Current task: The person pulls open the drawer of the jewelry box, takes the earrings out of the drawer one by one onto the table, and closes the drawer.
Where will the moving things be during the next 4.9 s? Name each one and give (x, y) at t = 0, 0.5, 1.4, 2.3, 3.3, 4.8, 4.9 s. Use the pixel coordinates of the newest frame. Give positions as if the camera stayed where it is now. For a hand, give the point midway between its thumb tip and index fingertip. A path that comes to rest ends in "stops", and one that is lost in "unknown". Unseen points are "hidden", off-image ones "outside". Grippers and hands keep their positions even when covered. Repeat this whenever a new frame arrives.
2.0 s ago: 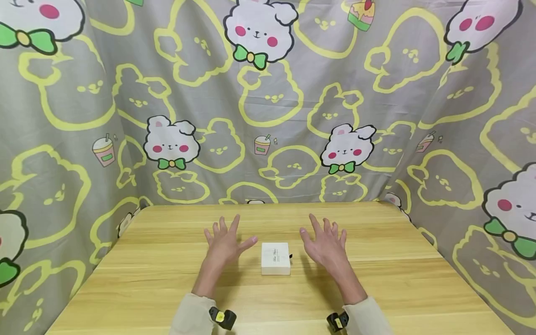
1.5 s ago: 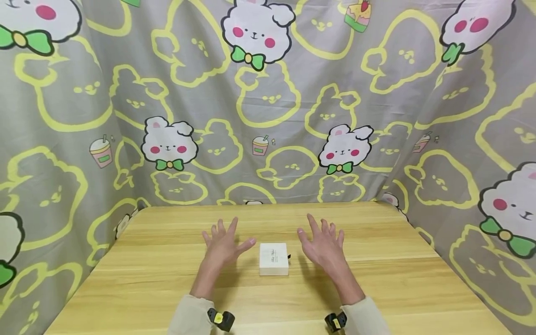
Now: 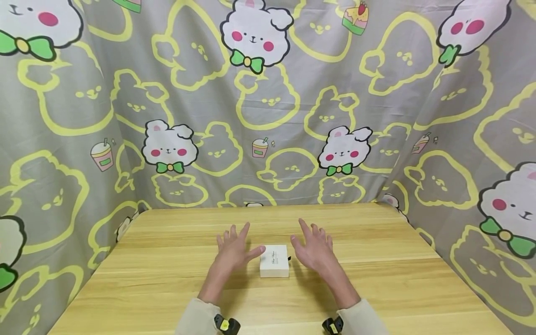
left hand: (256, 237) (265, 243) (270, 251) (272, 252) (272, 250) (281, 255) (281, 254)
right hand: (297, 228) (290, 235) (284, 245) (284, 251) stops

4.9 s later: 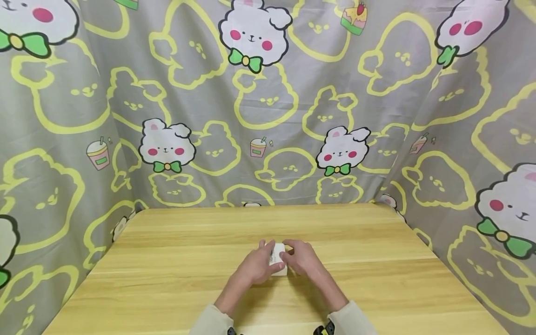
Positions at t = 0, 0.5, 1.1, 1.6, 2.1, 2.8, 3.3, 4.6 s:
right hand: (282, 250) (282, 251) (285, 250) (286, 255) (288, 259) stops

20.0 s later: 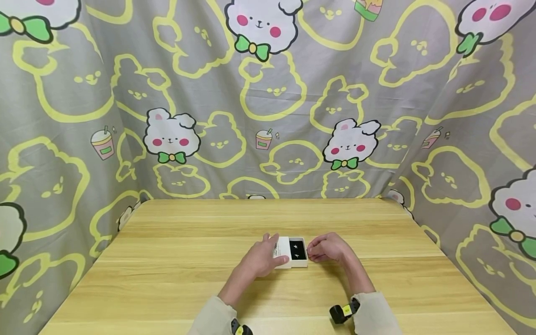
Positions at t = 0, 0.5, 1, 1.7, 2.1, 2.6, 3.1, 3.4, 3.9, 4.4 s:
right hand: (309, 254) (310, 254) (309, 254) (309, 253) (310, 253) (312, 249) (312, 245) (311, 244) (308, 243) (305, 242)

